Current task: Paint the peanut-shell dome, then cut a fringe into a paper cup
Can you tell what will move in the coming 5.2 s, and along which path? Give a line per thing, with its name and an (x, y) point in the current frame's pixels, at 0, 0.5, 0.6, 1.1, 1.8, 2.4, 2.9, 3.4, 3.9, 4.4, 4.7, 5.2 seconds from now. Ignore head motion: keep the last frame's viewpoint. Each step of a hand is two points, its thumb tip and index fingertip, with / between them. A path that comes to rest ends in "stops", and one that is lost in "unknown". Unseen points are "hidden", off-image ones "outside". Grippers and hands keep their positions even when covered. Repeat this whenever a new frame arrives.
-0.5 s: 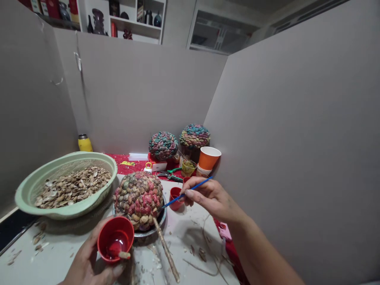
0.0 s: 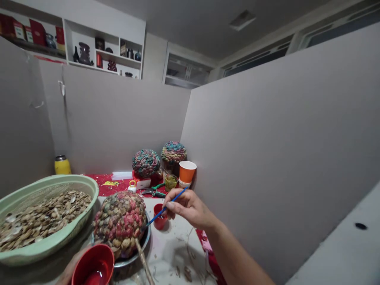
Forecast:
blue paintbrush: (166, 208) (172, 222) (173, 224) (179, 250) (174, 225) (171, 224) (173, 216) (172, 213) (177, 210) (178, 212) (176, 213) (171, 219)
red paint cup with stirring stick: (91, 280) (89, 283) (89, 283) outside outside (85, 279) (85, 274) (88, 273) (86, 274) (84, 276) (81, 282) (87, 277)
right hand: (167, 203)/(164, 207) (173, 220)/(171, 220) (173, 224)/(171, 224) (176, 251)/(169, 250) (172, 224)/(171, 225) (173, 221)/(174, 222) (177, 214)/(176, 214) (174, 215)/(173, 212) (181, 210)/(178, 207) (181, 212)/(180, 209) (180, 212)/(180, 210) (174, 218)/(174, 215)

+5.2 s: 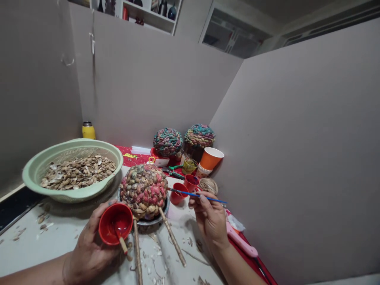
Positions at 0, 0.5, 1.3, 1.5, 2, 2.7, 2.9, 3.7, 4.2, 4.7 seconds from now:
blue paintbrush: (196, 196) (196, 192) (196, 197) (196, 199) (194, 201) (188, 198) (191, 199) (197, 197) (203, 193) (201, 192)
left hand: (119, 234)/(109, 203) (121, 233)/(113, 202) (121, 231)/(112, 200) (122, 230)/(115, 201) (117, 231)/(110, 201) (117, 229)/(111, 200) (117, 227)/(110, 199) stops
right hand: (200, 195)/(198, 193) (200, 194)/(199, 192) (200, 196)/(198, 196) (201, 198)/(199, 198) (199, 196)/(198, 200) (190, 193)/(188, 199) (187, 195)/(185, 201) (194, 194)/(192, 197) (203, 188)/(201, 193) (199, 188)/(198, 192)

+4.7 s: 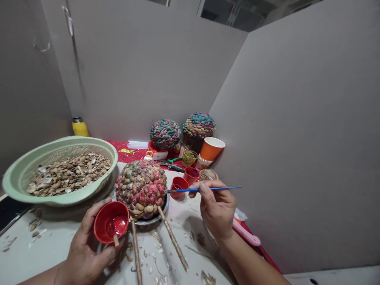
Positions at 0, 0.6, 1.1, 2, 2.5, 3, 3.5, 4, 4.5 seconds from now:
blue paintbrush: (202, 189) (211, 193) (239, 216) (246, 207) (234, 194) (219, 193) (216, 189) (246, 198) hidden
red paint cup with stirring stick: (112, 222) (110, 222) (103, 215) hidden (246, 222) (215, 207) (211, 203) (216, 205) (216, 205)
peanut-shell dome with two sticks: (141, 189) (141, 189) (141, 189) (141, 189) (141, 189) (141, 189) (141, 189) (148, 195) (145, 193)
left hand: (111, 231)/(105, 203) (111, 230)/(103, 203) (108, 225)/(97, 195) (197, 236)/(201, 186) (152, 225)/(178, 213) (122, 238)/(149, 248) (156, 251)/(187, 255) (172, 190)/(179, 168) (170, 163)/(165, 151)
right hand: (200, 185)/(198, 189) (211, 189)/(208, 192) (231, 217)/(226, 209) (212, 257)/(236, 195) (209, 210)/(225, 183) (200, 201)/(211, 182) (199, 197)/(208, 181) (226, 205)/(237, 189) unknown

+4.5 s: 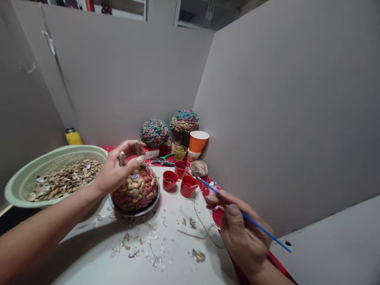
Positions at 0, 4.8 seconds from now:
left hand: (147, 158)/(145, 149) (152, 256)/(149, 257)

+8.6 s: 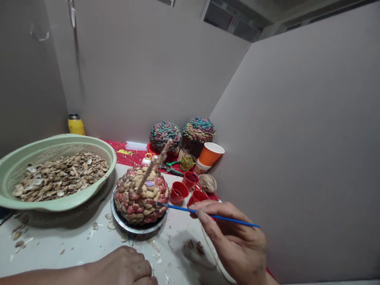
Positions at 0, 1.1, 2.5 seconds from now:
blue paintbrush: (205, 215) (206, 232) (189, 189)
right hand: (199, 213)/(199, 215) (202, 232)/(196, 234) (187, 189)/(185, 190)

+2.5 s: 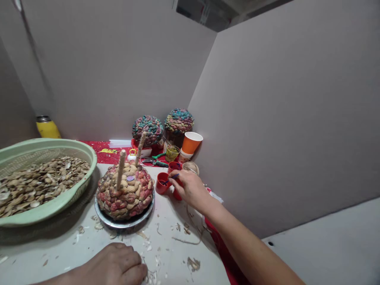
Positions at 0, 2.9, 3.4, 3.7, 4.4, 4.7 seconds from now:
blue paintbrush: (172, 179) (188, 209) (181, 207) (178, 203) (202, 192) (186, 177)
right hand: (170, 179)/(168, 181) (187, 211)/(185, 211) (184, 209)/(180, 209) (179, 206)/(175, 204) (199, 193)/(201, 189) (187, 176)/(184, 178)

